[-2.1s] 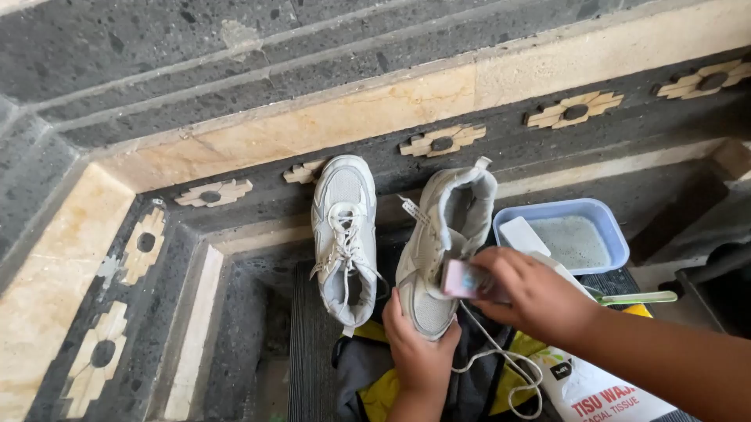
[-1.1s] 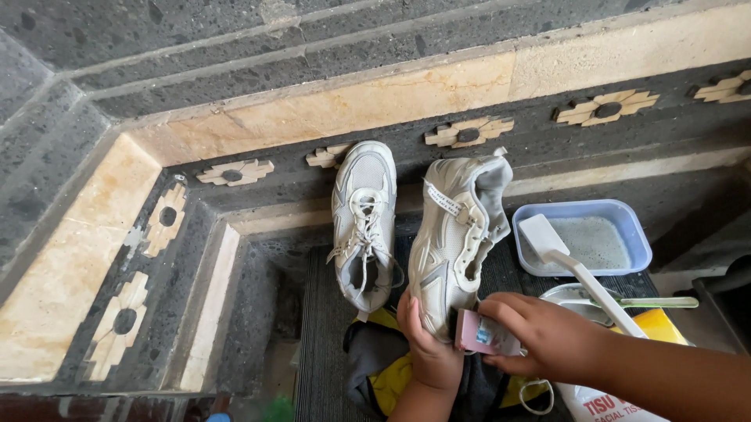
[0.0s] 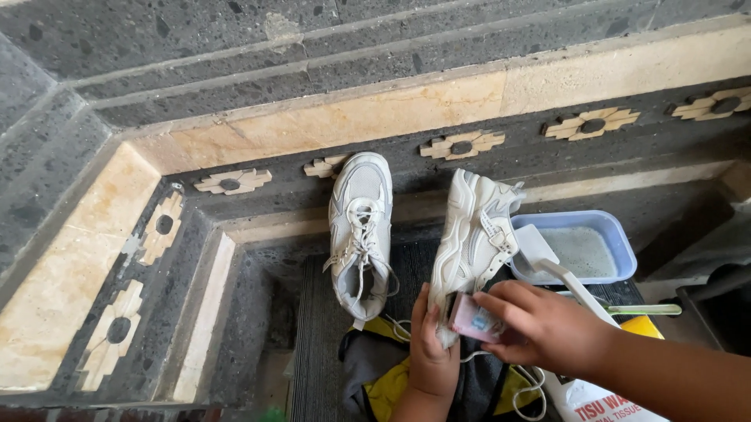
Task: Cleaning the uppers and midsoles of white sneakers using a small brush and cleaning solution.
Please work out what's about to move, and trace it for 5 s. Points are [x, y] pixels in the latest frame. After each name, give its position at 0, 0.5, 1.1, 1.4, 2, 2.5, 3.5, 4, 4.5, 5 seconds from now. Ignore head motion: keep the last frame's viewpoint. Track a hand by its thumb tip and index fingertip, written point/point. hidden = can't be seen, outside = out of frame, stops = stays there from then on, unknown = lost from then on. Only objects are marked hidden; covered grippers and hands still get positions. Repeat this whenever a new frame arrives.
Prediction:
white sneaker without laces: [472, 244] [457, 252] [454, 249] [451, 250] [449, 249] [444, 248] [441, 246] [440, 248] [440, 245] [447, 240]
small pink brush: [479, 319] [471, 363] [471, 359] [471, 358] [468, 350] [466, 348] [456, 316] [451, 305] [475, 279] [481, 282]
left hand: [460, 323]/[435, 307] [460, 334]/[414, 309] [457, 328]/[408, 309] [457, 327]/[406, 308] [454, 325]/[402, 305] [455, 324]/[397, 304] [461, 321]/[393, 302] [454, 314]/[392, 302] [455, 315]/[393, 300] [484, 304]/[420, 298]
right hand: [489, 351]/[478, 297] [483, 373]/[461, 347] [485, 371]/[462, 337] [486, 370]/[462, 335] [482, 364]/[459, 328] [479, 364]/[457, 323] [471, 342]/[450, 302] [468, 329]/[439, 296] [504, 302]/[472, 268] [501, 305]/[490, 267]

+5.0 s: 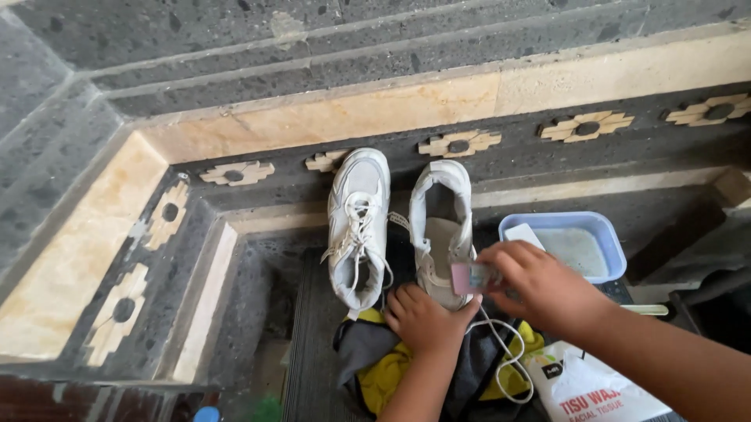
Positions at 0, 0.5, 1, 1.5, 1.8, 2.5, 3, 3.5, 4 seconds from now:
white sneaker without laces: [444, 237] [444, 223] [445, 222] [443, 221] [448, 222] [442, 214] [440, 224] [436, 220] [442, 224]
small pink brush: [474, 278] [491, 204] [465, 276] [509, 238] [520, 231] [478, 194] [474, 183] [479, 269] [482, 280]
left hand: [478, 300]/[416, 293] [479, 282]/[418, 274] [476, 291]/[421, 277] [442, 281]/[418, 252] [427, 236]/[393, 202] [452, 226]/[445, 206] [429, 229]/[421, 212] [426, 231]/[419, 212] [466, 276]/[405, 256]
right hand: [493, 300]/[483, 263] [487, 233]/[507, 195] [473, 296]/[470, 259] [508, 266]/[517, 231] [516, 255]/[529, 224] [477, 216]/[481, 169] [473, 211]/[477, 154] [483, 290]/[474, 246] [511, 305]/[480, 267]

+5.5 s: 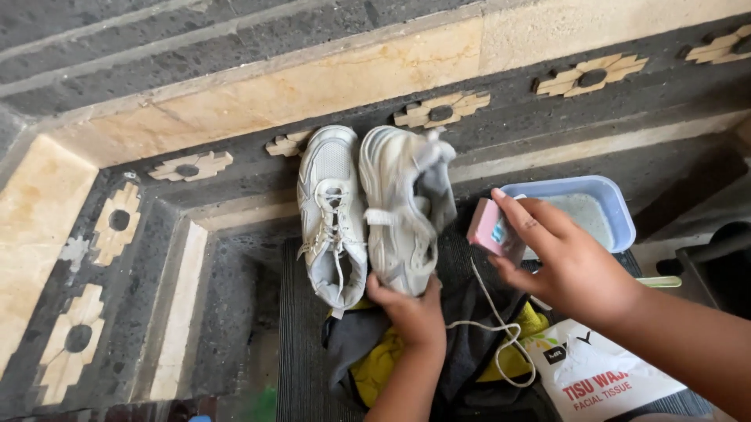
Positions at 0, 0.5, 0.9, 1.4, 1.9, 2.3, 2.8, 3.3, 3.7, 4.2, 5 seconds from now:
white sneaker without laces: [405, 211] [425, 212] [445, 187] [447, 209] [452, 189] [454, 186] [451, 203] [453, 190] [452, 193] [451, 192] [442, 193]
small pink brush: [495, 231] [434, 159] [422, 219] [435, 148] [453, 247] [458, 275] [439, 170] [460, 264] [478, 271] [490, 254] [492, 227]
left hand: [432, 277]/[373, 276] [450, 274]/[404, 256] [472, 282]/[411, 245] [482, 286]/[416, 243] [474, 281]/[424, 239] [469, 274]/[430, 237] [475, 281]/[428, 233] [475, 274]/[428, 233] [473, 274]/[429, 233] [470, 285]/[428, 233] [460, 280]/[430, 244]
right hand: [498, 260]/[498, 197] [443, 184]/[441, 122] [411, 248]/[426, 192] [409, 170]/[437, 121] [437, 275]/[466, 236] [443, 305]/[466, 264] [413, 195]/[437, 140] [441, 289]/[461, 236] [460, 296]/[482, 244] [481, 273]/[494, 223] [482, 252]/[488, 187]

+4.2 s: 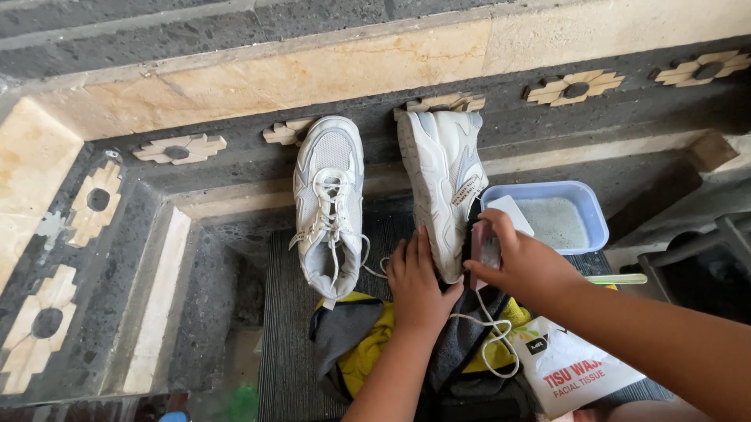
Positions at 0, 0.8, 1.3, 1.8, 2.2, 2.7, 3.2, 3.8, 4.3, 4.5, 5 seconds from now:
white sneaker without laces: [444, 190] [437, 190] [410, 199] [411, 199] [414, 189] [411, 203] [437, 235] [440, 277] [443, 271] [448, 276] [441, 287]
small pink brush: [481, 249] [486, 221] [479, 253] [477, 266] [483, 271] [523, 195] [561, 215] [507, 310] [499, 311] [486, 268] [476, 261]
left hand: [458, 280]/[421, 227] [449, 275]/[425, 237] [468, 266]/[382, 243] [455, 273]/[382, 235] [440, 232]/[388, 207] [428, 164]/[406, 164] [429, 261]/[427, 247] [441, 316]/[437, 324] [440, 248]/[438, 239] [438, 246]/[425, 236] [490, 357]/[399, 306]
right hand: [472, 267]/[485, 219] [475, 245]/[484, 183] [468, 276]/[483, 214] [462, 291]/[480, 246] [467, 295]/[483, 260] [507, 224]/[530, 199] [549, 265]/[583, 164] [511, 337]/[505, 287] [515, 317]/[498, 284] [495, 290]/[485, 245] [486, 288]/[479, 242]

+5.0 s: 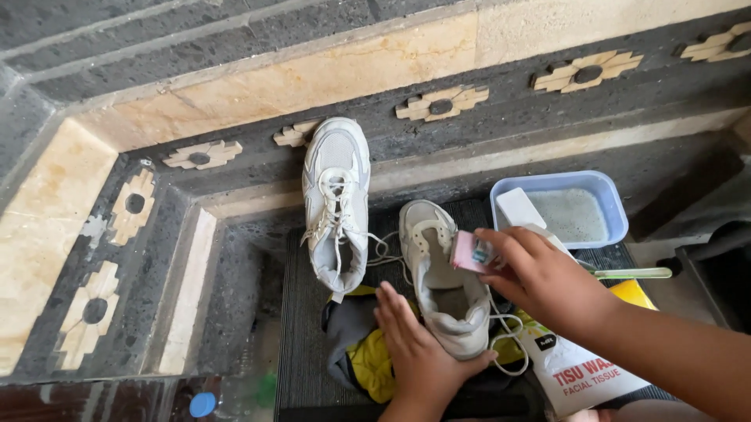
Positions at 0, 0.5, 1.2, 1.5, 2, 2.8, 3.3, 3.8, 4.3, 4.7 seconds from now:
white sneaker without laces: [444, 279] [436, 235] [441, 261] [445, 262] [459, 276] [420, 281] [399, 280] [403, 274] [410, 278] [418, 277]
small pink brush: [476, 253] [449, 304] [437, 312] [450, 267] [474, 248] [481, 346] [449, 266] [430, 302] [450, 284] [442, 270]
left hand: [496, 349]/[399, 298] [438, 270]/[377, 253] [497, 295]/[475, 266] [510, 333]/[440, 276] [515, 347]/[451, 294] [451, 359]/[393, 302] [441, 354]/[385, 294] [443, 355]/[392, 291] [442, 353]/[392, 288] [442, 349]/[392, 287]
right hand: [486, 280]/[479, 234] [461, 335]/[444, 277] [479, 334]/[450, 295] [509, 296]/[452, 263] [487, 264]/[483, 241] [499, 351]/[478, 321] [453, 285]/[444, 247] [443, 300]/[424, 281] [453, 304]/[443, 256] [464, 303]/[438, 260]

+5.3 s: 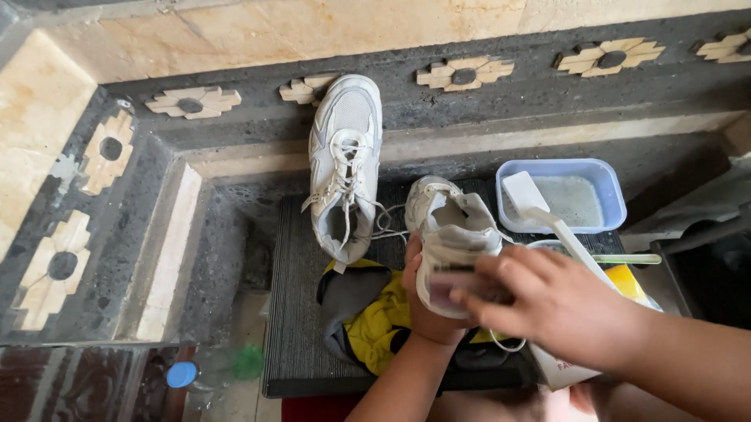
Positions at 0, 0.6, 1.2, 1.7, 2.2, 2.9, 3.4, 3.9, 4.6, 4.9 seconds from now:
white sneaker without laces: [452, 240] [456, 241] [460, 242] [460, 233] [463, 186] [486, 167] [450, 211] [436, 176] [433, 174] [445, 183]
small pink brush: [458, 288] [468, 313] [474, 298] [508, 217] [560, 255] [520, 174] [504, 128] [472, 168] [470, 220] hidden
left hand: [416, 237]/[453, 223] [484, 282]/[431, 261] [479, 284]/[447, 240] [393, 267]/[507, 227] [507, 265]/[435, 214] [476, 272]/[451, 192] [421, 274]/[441, 235] [397, 221]/[415, 214] [404, 213]/[409, 217] [403, 214]/[391, 205]
right hand: [510, 296]/[464, 295] [498, 313]/[474, 310] [514, 305]/[486, 303] [510, 261]/[517, 206] [558, 288]/[577, 235] [562, 190]/[533, 165] [518, 177]/[524, 105] [486, 193]/[480, 153] [480, 247]/[466, 201] [491, 247]/[460, 209]

